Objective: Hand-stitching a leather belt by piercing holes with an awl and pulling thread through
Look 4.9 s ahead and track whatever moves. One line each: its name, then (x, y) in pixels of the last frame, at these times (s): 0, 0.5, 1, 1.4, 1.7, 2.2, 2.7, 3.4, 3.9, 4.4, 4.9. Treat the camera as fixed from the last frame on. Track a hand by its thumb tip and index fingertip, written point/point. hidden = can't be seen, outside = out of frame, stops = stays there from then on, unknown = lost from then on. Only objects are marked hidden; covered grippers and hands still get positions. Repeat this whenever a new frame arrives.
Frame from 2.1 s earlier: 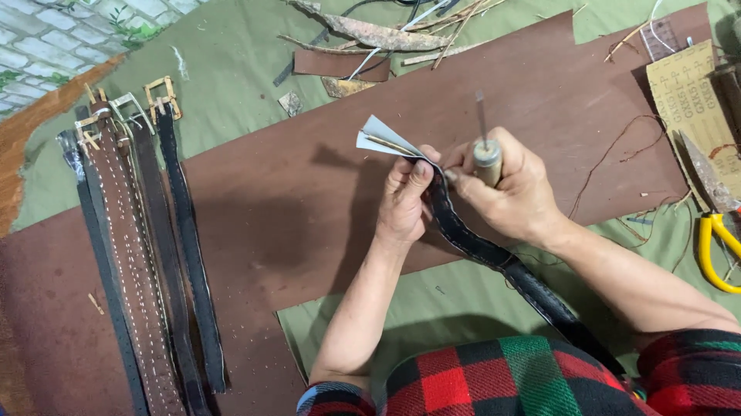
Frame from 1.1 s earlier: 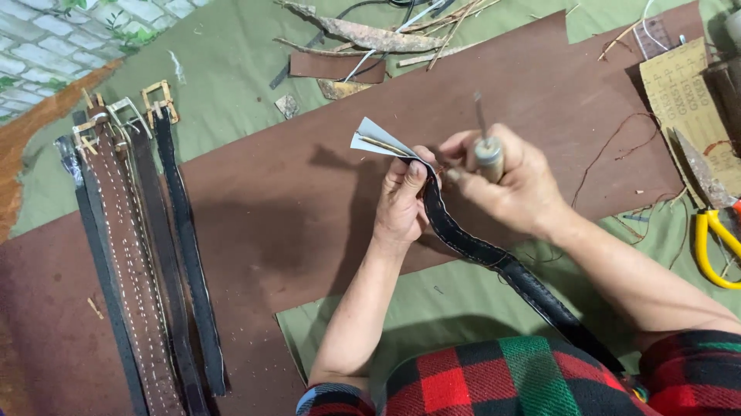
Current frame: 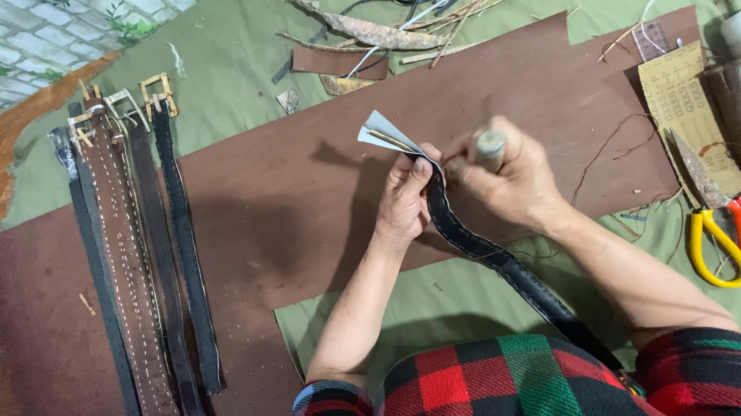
black leather strap with pale lining: (475, 246) (472, 245) (471, 245) (473, 244) (473, 244) (474, 238) (466, 227) (458, 225) (474, 228) stops
wooden-handled awl: (490, 146) (535, 133) (500, 167) (509, 144) (493, 156) (490, 172) (553, 184) (521, 142) (496, 110) (446, 127) (462, 122)
reddish-brown thread: (592, 163) (601, 153) (591, 164) (591, 163) (592, 165) (603, 146) (518, 158) (561, 199) (606, 243) stops
left hand: (426, 159)/(435, 155) (418, 158)/(429, 151) (419, 157)/(431, 152) (426, 155)/(438, 151) (431, 156)/(441, 153) (429, 154)/(437, 150) (398, 139)/(406, 134) (380, 128)/(384, 119) (394, 130)/(399, 121) (394, 131)/(397, 127) (390, 133)/(398, 129)
right hand: (451, 161)/(470, 161) (481, 153)/(506, 146) (457, 165)/(476, 174) (458, 185)/(486, 174) (460, 193)/(475, 182) (475, 205)/(488, 195) (545, 226)/(538, 216) unknown

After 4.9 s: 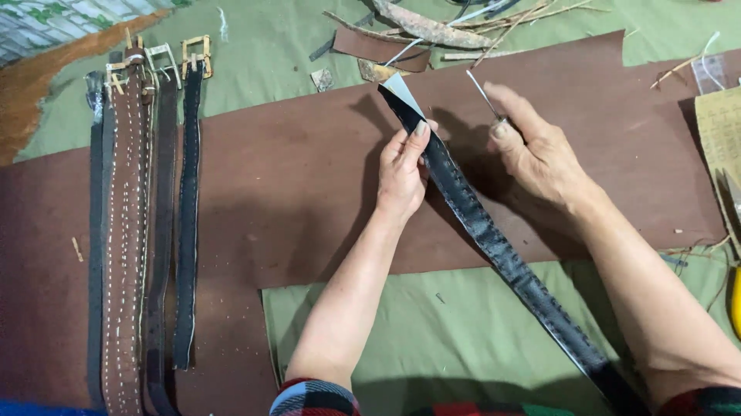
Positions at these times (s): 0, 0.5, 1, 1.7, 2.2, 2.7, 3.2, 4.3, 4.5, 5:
black leather strap with pale lining: (492, 244) (494, 239) (490, 237) (485, 253) (493, 286) (495, 289) (487, 286) (489, 284) (489, 282) (498, 283)
wooden-handled awl: (502, 121) (491, 134) (475, 149) (485, 175) (506, 193) hidden hidden hidden hidden (484, 181)
left hand: (423, 126)/(432, 125) (422, 123)/(432, 123) (421, 121)/(433, 120) (447, 135)/(452, 138) (472, 163)/(475, 174) (483, 170)/(488, 178) (481, 170)/(486, 185) (485, 170)/(484, 200) (482, 168)/(486, 197) (468, 162)/(483, 171)
right hand: (489, 132)/(481, 98) (479, 141)/(475, 117) (473, 159)/(462, 137) (477, 165)/(459, 153) (509, 180)/(492, 182) (491, 207)/(494, 233) (484, 217)/(490, 240) (485, 217)/(500, 243) (485, 217)/(499, 240) (490, 197)/(476, 159)

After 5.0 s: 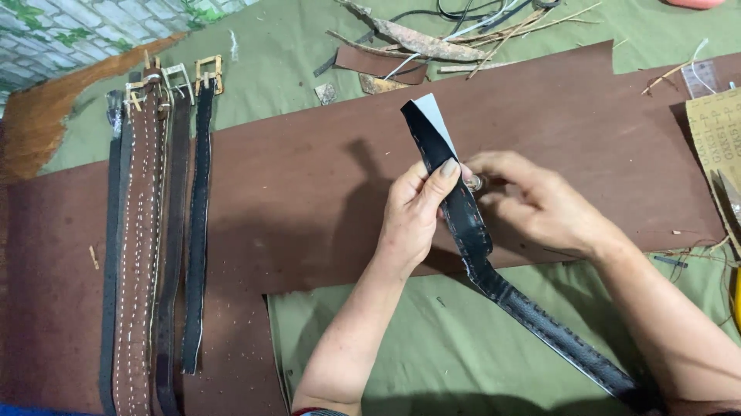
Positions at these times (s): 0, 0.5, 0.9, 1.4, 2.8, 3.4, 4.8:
black leather strap with pale lining: (486, 277) (513, 246) (452, 192) (440, 184) (547, 302) (534, 284) (449, 203)
wooden-handled awl: (475, 184) (558, 126) (468, 218) (466, 214) hidden hidden hidden
left hand: (456, 164)/(471, 173) (411, 149)/(425, 146) (411, 152)/(425, 148) (413, 156)/(428, 152) (441, 164)/(441, 161) (441, 166)/(443, 162) (439, 169)/(436, 163)
right hand: (481, 199)/(466, 163) (544, 149)/(556, 113) (469, 230)/(455, 181) (463, 228)/(449, 181) (455, 211)/(442, 176) (455, 208)/(441, 178) (444, 210)/(436, 180)

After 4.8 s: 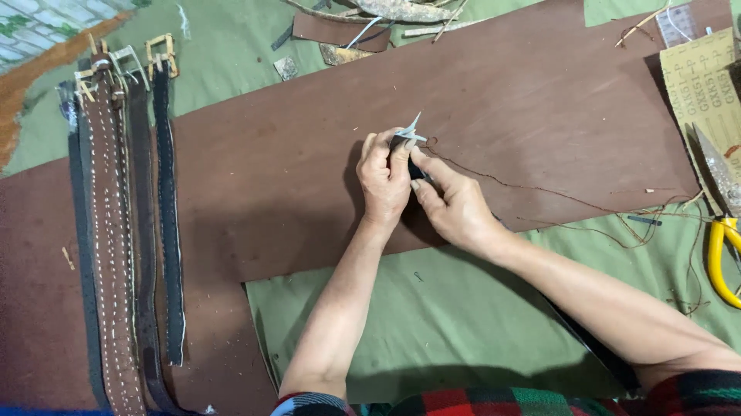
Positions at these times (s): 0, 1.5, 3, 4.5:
black leather strap with pale lining: (420, 173) (407, 161) (478, 236) (462, 182)
reddish-brown thread: (550, 192) (550, 192) hidden (544, 145)
left hand: (408, 138)/(404, 131) (382, 130)/(392, 128) (402, 134)/(413, 133) (413, 137)/(412, 130)
right hand: (415, 181)/(405, 149) (413, 170)/(413, 162) unknown

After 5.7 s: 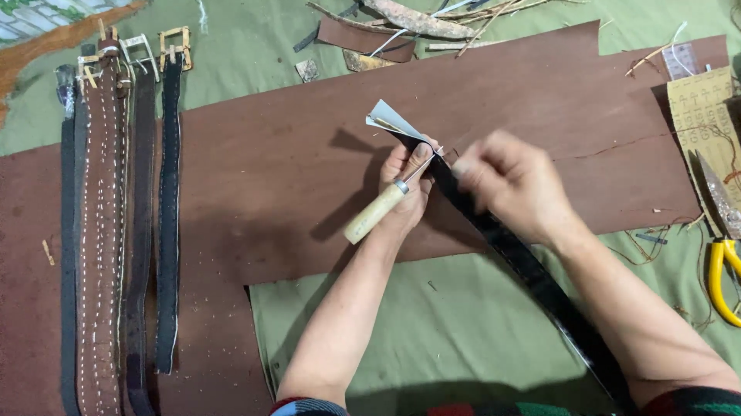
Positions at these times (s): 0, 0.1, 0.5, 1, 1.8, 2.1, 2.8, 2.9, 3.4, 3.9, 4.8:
black leather strap with pale lining: (500, 239) (501, 244) (496, 248) (500, 252) (498, 251) (498, 251) (500, 251) (502, 249) (502, 247) (493, 187) (502, 227)
wooden-handled awl: (394, 193) (393, 193) (389, 190) (395, 192) (395, 196) (397, 194) (400, 195) (402, 195) (404, 193) (415, 202) (417, 202)
reddish-brown thread: (585, 156) (589, 156) (586, 157) (593, 152) (591, 151) (590, 150) (591, 150) (592, 150) (591, 147) (605, 249) (586, 204)
left hand: (428, 142)/(433, 141) (428, 143)/(434, 142) (432, 146)/(439, 147) (439, 151)/(447, 153) (438, 154)/(446, 155) (437, 151)/(445, 151) (441, 153)/(448, 153) (441, 153)/(448, 154) (440, 148)/(447, 147) (435, 147)/(441, 143) (421, 143)/(420, 136)
right hand: (451, 174)/(454, 174) (463, 153)/(466, 129) (454, 161)/(452, 156) (467, 142)/(468, 140) (457, 143)/(459, 143) (470, 139)/(469, 141) (461, 140)/(462, 141) (460, 140)/(462, 141) (467, 148)/(469, 150) (449, 209)/(462, 220) (412, 216)/(422, 226)

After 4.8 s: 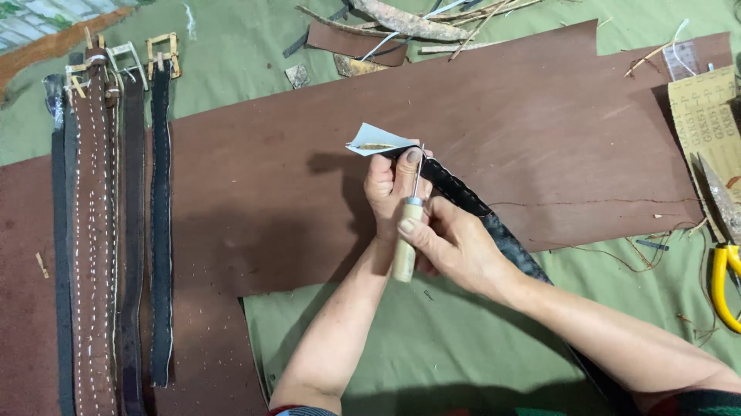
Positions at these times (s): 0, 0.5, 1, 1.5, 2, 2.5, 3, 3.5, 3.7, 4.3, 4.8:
black leather strap with pale lining: (500, 235) (498, 230) (498, 235) (498, 241) (500, 238) (497, 237) (500, 233) (469, 191) (474, 194) (462, 183) (480, 210)
wooden-handled awl: (412, 210) (429, 206) (426, 210) (421, 207) (417, 215) (420, 216) (429, 210) (438, 206) (438, 202) (442, 202) (436, 228)
reddish-brown thread: (579, 203) (579, 203) (579, 203) (579, 203) (579, 203) (579, 203) (579, 203) (579, 203) (579, 203) (579, 203) (556, 159)
left hand: (416, 148)/(415, 141) (398, 143)/(400, 138) (396, 148)/(402, 141) (382, 148)/(390, 141) (389, 152)/(395, 145) (390, 154)/(397, 147) (388, 148)/(396, 143) (393, 143)/(399, 138) (395, 142)/(402, 137) (387, 138)/(393, 135) (373, 133)/(380, 129)
right hand: (406, 225)/(418, 234) (423, 202)/(411, 217) (411, 226)/(433, 207) (422, 209)/(410, 222) (399, 232)/(406, 214) (402, 232)/(416, 219) (422, 213)/(419, 216) (439, 202)/(427, 219) (428, 212)/(445, 217) (439, 220)/(444, 233) (430, 243)/(434, 228)

